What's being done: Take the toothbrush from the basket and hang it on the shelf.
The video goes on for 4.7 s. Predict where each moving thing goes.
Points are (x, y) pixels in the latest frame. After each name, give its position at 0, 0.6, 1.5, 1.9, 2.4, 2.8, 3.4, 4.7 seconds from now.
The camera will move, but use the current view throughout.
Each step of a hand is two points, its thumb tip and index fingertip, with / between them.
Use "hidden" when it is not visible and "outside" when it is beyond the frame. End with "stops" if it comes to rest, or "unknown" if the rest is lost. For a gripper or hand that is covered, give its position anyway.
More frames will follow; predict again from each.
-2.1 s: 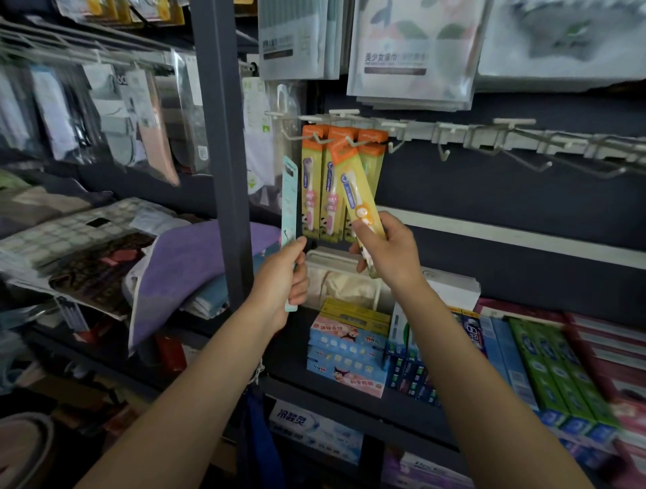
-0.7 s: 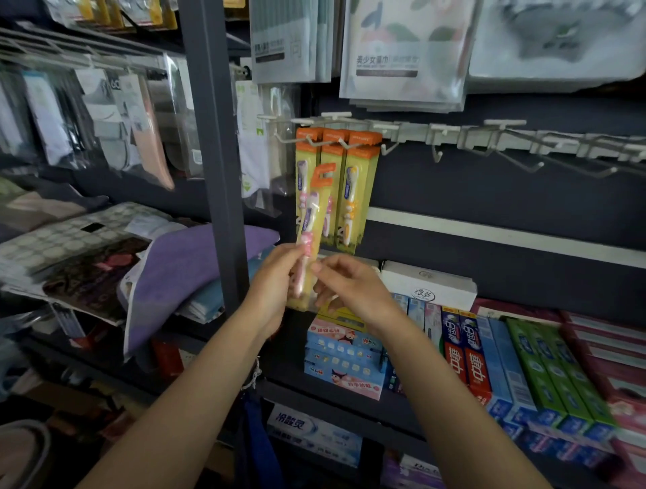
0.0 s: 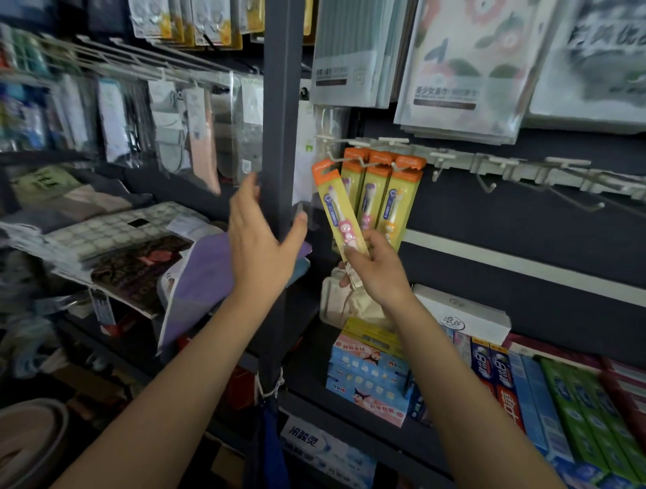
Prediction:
yellow pack with pink toothbrush: (341, 220) (329, 206) (387, 272) stops
left hand: (302, 214)/(257, 178) (299, 210)/(272, 202) (295, 406)/(270, 376) outside outside outside outside outside
right hand: (350, 248)/(347, 240) (321, 254)/(319, 261) (348, 415)/(354, 413) outside outside outside outside outside

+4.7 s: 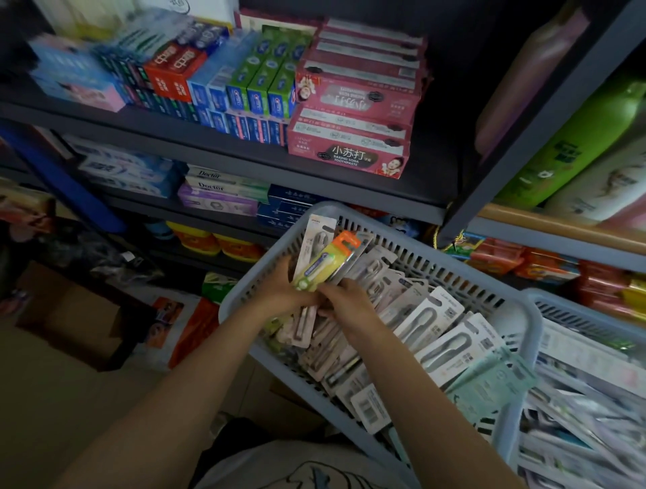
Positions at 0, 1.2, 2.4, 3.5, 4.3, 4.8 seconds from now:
white pack with grey-green toothbrush: hidden (415, 290) outside outside outside outside
white pack with pink-brown toothbrush: hidden (364, 287) outside outside outside outside
white pack with beige toothbrush: hidden (328, 265) outside outside outside outside
teal-backed yellow pack with pink toothbrush: hidden (345, 250) outside outside outside outside
yellow pack with green toothbrush: (318, 272) (310, 257) outside outside outside outside
left hand: (325, 297)/(320, 267) (353, 266)/(356, 256) outside outside outside outside
right hand: (317, 285)/(316, 284) (389, 261)/(371, 272) outside outside outside outside

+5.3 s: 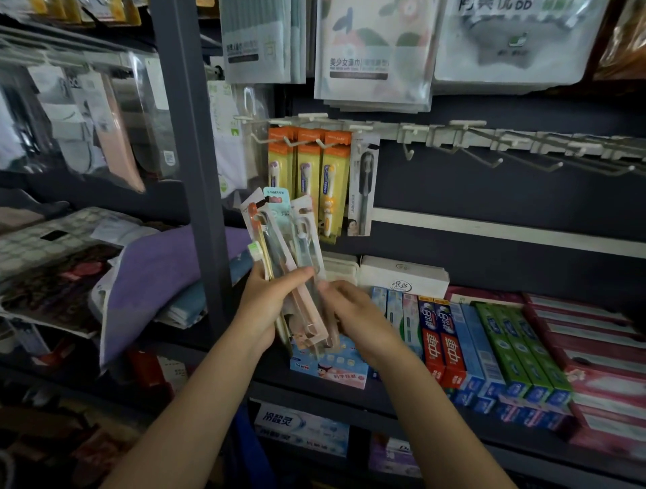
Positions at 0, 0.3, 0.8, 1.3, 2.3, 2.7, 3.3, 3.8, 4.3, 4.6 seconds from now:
white pack with pink-brown toothbrush: (313, 262) (322, 261) (351, 255) (393, 216) (393, 205) (396, 188) stops
white pack with beige toothbrush: (287, 268) (295, 269) (309, 274) (316, 261) (320, 261) (317, 264) (318, 258) (365, 252) (355, 262) (404, 248)
yellow pack with pink toothbrush: hidden hidden hidden hidden hidden hidden (328, 308) (345, 291) (316, 287) (331, 285)
teal-backed yellow pack with pink toothbrush: (283, 217) (291, 227) (310, 244) (318, 236) (318, 230) (317, 232) (306, 293) (319, 270) (300, 269) (307, 218)
yellow pack with green toothbrush: (266, 270) (273, 273) (286, 277) (297, 264) (305, 264) (301, 266) (288, 283) (306, 278) (290, 276) (313, 271)
left hand: (311, 270)/(296, 251) (315, 266)/(302, 250) (332, 274)/(320, 256) (345, 263)/(330, 248) (346, 264)/(330, 250) (345, 268)/(325, 250) (329, 283)/(312, 266) (347, 290)/(330, 269) (320, 286)/(308, 259) (345, 263)/(332, 253)
right hand: (317, 279)/(313, 294) (320, 296)/(313, 290) (360, 292)/(350, 290) (398, 247)/(392, 243) (388, 255)/(378, 268) (363, 276)/(360, 287) (343, 299)/(339, 299) (379, 289)/(375, 294) (343, 309)/(344, 290) (388, 291)/(391, 276)

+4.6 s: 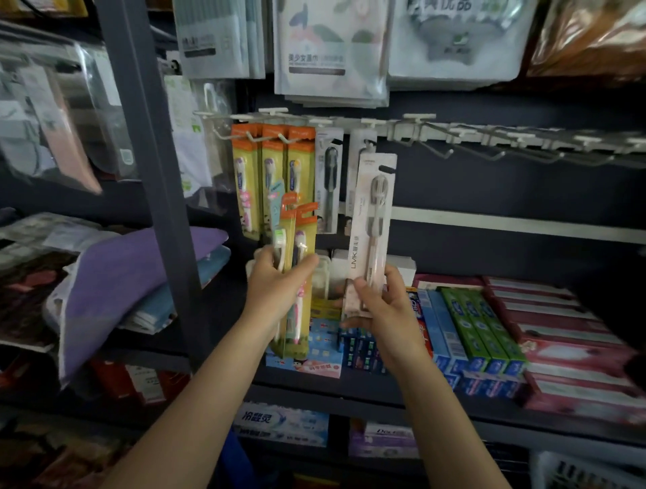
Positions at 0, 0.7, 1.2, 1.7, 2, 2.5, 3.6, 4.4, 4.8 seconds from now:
white pack with beige toothbrush: (369, 237) (403, 209) (404, 204) (393, 201) (387, 196) (385, 185) stops
yellow pack with pink toothbrush: (302, 277) (365, 270) (383, 260) (387, 257) (379, 256) (358, 269) (260, 226) (230, 191) (227, 190)
teal-backed yellow pack with pink toothbrush: (275, 212) (323, 203) (324, 203) (324, 204) (325, 204) (294, 227) (215, 245) (204, 229) (205, 229)
yellow pack with green toothbrush: (283, 264) (328, 255) (339, 246) (338, 248) (332, 249) (306, 269) (194, 258) (184, 247) (183, 247)
left hand: (314, 254)/(301, 246) (367, 249)/(346, 240) (376, 243)/(358, 235) (373, 245)/(355, 238) (366, 245)/(348, 237) (335, 243)/(316, 249) (213, 263)/(209, 265) (201, 251)/(198, 255) (200, 252)/(195, 249)
right hand: (356, 279)/(358, 265) (411, 253)/(407, 251) (423, 253)/(417, 253) (393, 260)/(383, 271) (389, 238)/(377, 248) (318, 300)/(324, 290) (287, 251)/(283, 247) (246, 237)/(243, 246) (240, 238)/(239, 253)

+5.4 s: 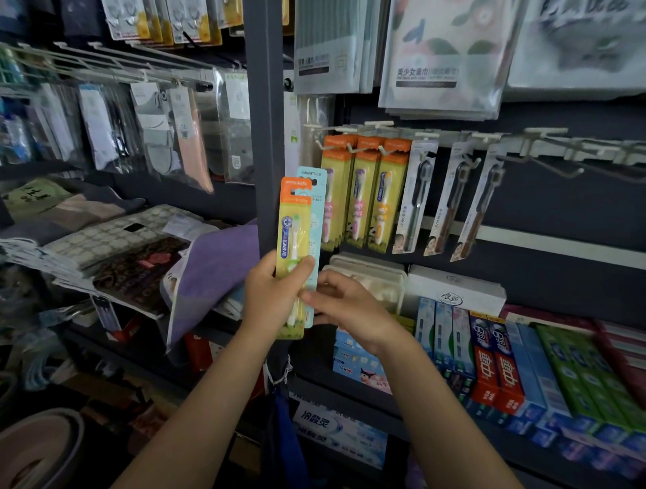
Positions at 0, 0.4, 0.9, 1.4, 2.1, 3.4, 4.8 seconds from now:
teal-backed yellow pack with pink toothbrush: (315, 245) (328, 246) (344, 247) (348, 250) (365, 211) (354, 177) (354, 177)
yellow pack with green toothbrush: (293, 256) (286, 257) (261, 258) (271, 255) (291, 247) (365, 243) (382, 197)
left hand: (309, 257)/(308, 250) (305, 261)/(303, 253) (264, 251)/(280, 264) (274, 247)/(288, 260) (293, 237)/(308, 250) (329, 243)/(332, 245) (302, 258)/(267, 235)
right hand: (302, 292)/(299, 288) (324, 285)/(316, 275) (359, 271)/(331, 274) (338, 288)/(337, 275) (361, 243)/(358, 234) (357, 266)/(357, 261) (351, 276)/(344, 292)

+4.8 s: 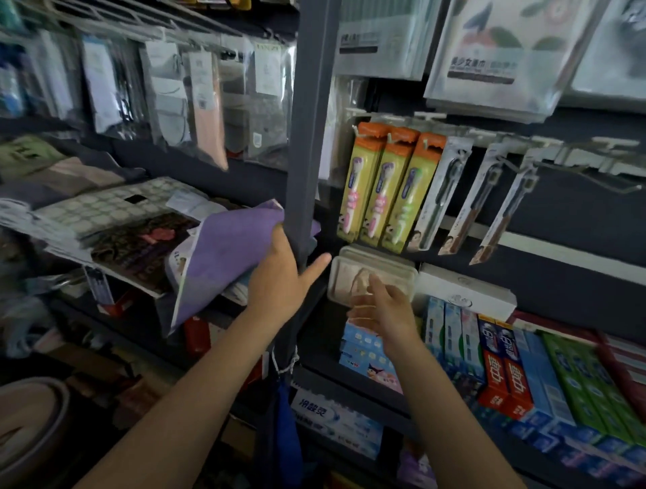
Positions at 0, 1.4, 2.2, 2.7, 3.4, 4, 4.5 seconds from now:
left hand: (326, 251)/(289, 223) outside outside outside outside outside outside
right hand: (371, 273)/(361, 289) outside outside outside outside outside outside

